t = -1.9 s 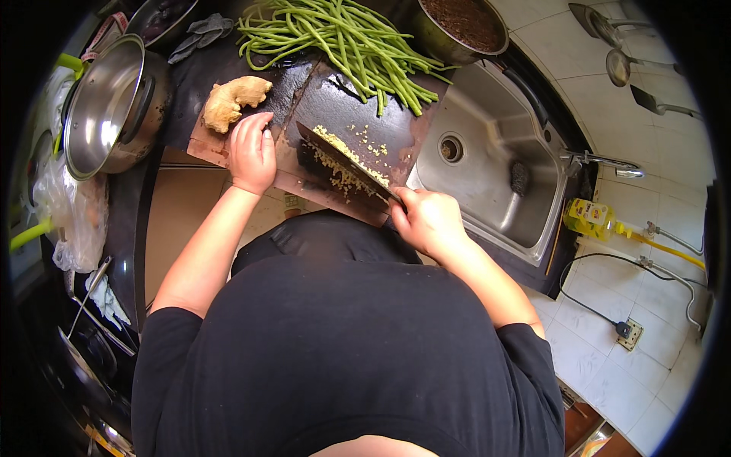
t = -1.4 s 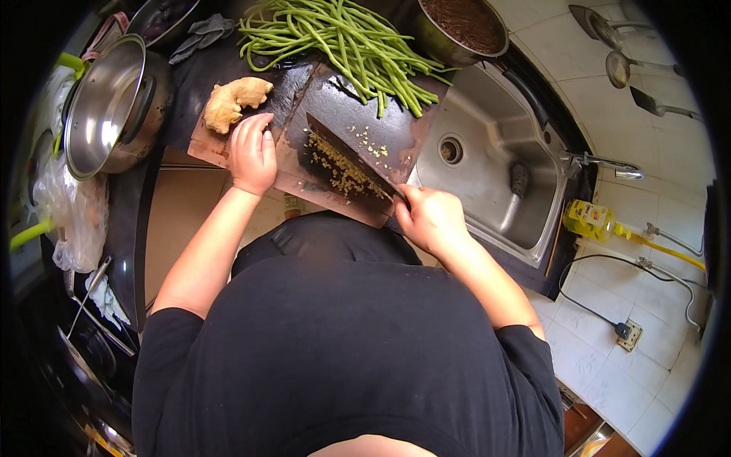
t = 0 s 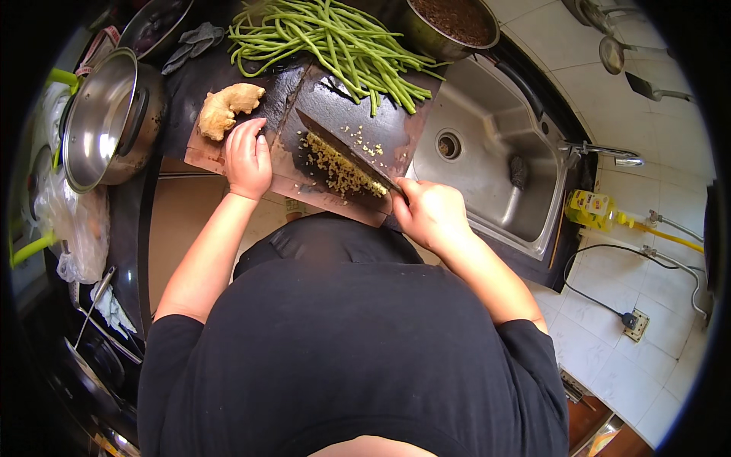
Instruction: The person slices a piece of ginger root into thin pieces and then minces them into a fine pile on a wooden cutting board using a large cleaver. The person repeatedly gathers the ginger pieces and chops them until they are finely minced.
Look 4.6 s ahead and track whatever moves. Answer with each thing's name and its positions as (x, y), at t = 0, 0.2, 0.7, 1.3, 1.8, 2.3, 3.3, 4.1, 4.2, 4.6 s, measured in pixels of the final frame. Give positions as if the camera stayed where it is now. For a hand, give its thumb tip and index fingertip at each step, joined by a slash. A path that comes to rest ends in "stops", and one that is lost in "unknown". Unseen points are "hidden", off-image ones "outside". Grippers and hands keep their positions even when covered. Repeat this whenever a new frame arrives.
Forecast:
large cleaver with dark wooden handle: (347, 153) (341, 160) (341, 162) (342, 159) (346, 162) (366, 156) (387, 147) (403, 176) (403, 177) (399, 165)
left hand: (261, 138)/(264, 122) (261, 138)/(263, 122) (259, 138)/(261, 121) (259, 138)/(262, 120) (260, 138)/(262, 121) (315, 165)/(316, 137) (349, 219)/(378, 195) (331, 173)/(345, 139) (329, 170)/(342, 136) (296, 99)/(339, 107)
right hand: (395, 198)/(398, 188) (390, 203)/(396, 194) (389, 204)/(392, 193) (391, 203)/(395, 192) (394, 204)/(400, 196) (406, 200)/(410, 187) (422, 176)/(414, 183) (438, 204)/(428, 208) (439, 204)/(430, 208) (444, 201)/(433, 204)

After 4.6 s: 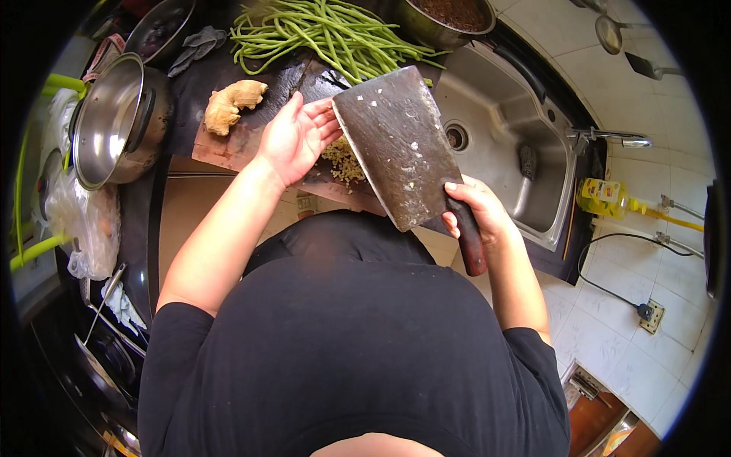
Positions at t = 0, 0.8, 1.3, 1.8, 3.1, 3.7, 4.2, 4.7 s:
large cleaver with dark wooden handle: (402, 151) (404, 122) (452, 132) (385, 164) (393, 147) (382, 156) (396, 158) (367, 133)
pile of minced ginger: (345, 160) (345, 160) (363, 165) (350, 162) stops
left hand: (298, 92)/(340, 98) (332, 128)/(378, 148) (345, 167)/(354, 136) (298, 112)/(317, 103) (291, 73)/(318, 87) (270, 128)/(327, 136) (262, 137)/(314, 140) (215, 128)/(236, 113)
right hand: (448, 184)/(438, 189) (437, 149)/(429, 157) (467, 176)/(459, 184) (426, 222)/(429, 202) (435, 193)/(437, 175) (426, 187)/(422, 199) (432, 197)/(430, 207) (413, 175)/(410, 155)

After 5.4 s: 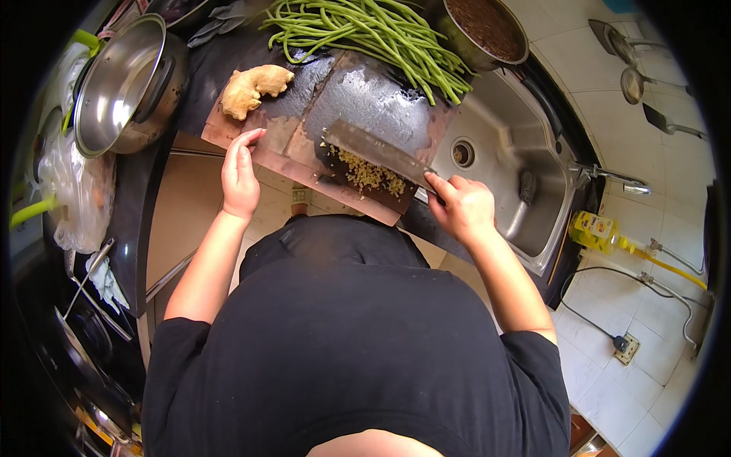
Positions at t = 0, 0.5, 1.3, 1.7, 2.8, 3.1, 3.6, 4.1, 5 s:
large cleaver with dark wooden handle: (384, 154) (372, 138) (385, 145) (386, 135) (384, 162) (385, 168) (443, 170) (410, 180) (396, 165)
left hand: (243, 145)/(259, 132) (243, 180)/(254, 164) (260, 235)/(268, 217) (254, 226)/(265, 207) (266, 131)/(277, 120) (301, 134)/(303, 117) (301, 135)/(301, 117) (307, 143)/(309, 128) (302, 136)/(301, 124)
right hand: (432, 197)/(430, 178) (430, 161)/(422, 144) (447, 139)/(434, 127) (445, 146)/(437, 132) (415, 205)/(415, 212) (424, 206)/(430, 216) (439, 224)/(448, 204) (381, 221)/(409, 205) (416, 227)/(424, 215)

